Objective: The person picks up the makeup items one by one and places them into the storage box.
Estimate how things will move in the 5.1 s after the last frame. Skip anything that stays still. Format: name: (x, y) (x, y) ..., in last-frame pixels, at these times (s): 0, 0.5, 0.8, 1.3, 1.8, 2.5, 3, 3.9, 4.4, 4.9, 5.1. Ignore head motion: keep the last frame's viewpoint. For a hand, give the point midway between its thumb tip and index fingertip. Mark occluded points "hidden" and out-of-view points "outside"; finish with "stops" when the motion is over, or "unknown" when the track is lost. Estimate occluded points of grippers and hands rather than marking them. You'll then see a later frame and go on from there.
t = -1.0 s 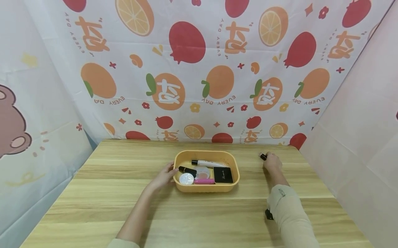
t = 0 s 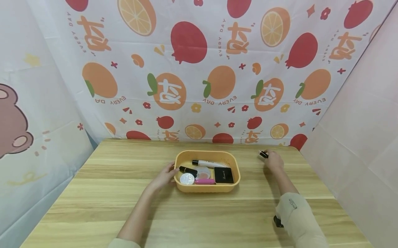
black lipstick with clear tip: (264, 154) (261, 153) (258, 152) (256, 152) (251, 151) (246, 151) (244, 153) (236, 156) (231, 155) (227, 157) (225, 157)
right hand: (257, 156) (252, 153) (250, 153) (247, 152) (242, 151) (237, 152) (234, 153) (226, 156) (221, 156) (216, 158) (215, 158)

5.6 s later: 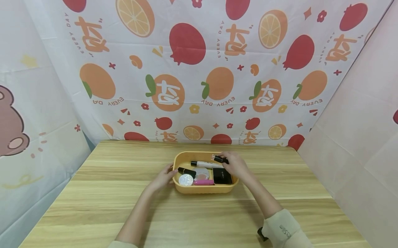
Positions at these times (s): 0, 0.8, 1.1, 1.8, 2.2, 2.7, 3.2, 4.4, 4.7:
black lipstick with clear tip: (220, 159) (215, 161) (212, 162) (209, 161) (207, 161) (204, 161) stops
right hand: (210, 160) (204, 162) (202, 163) (198, 163) (196, 162) (193, 163) stops

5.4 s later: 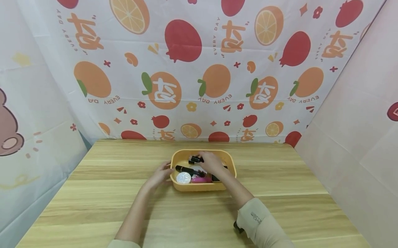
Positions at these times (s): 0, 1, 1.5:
black lipstick with clear tip: (197, 159) (185, 165) (185, 165)

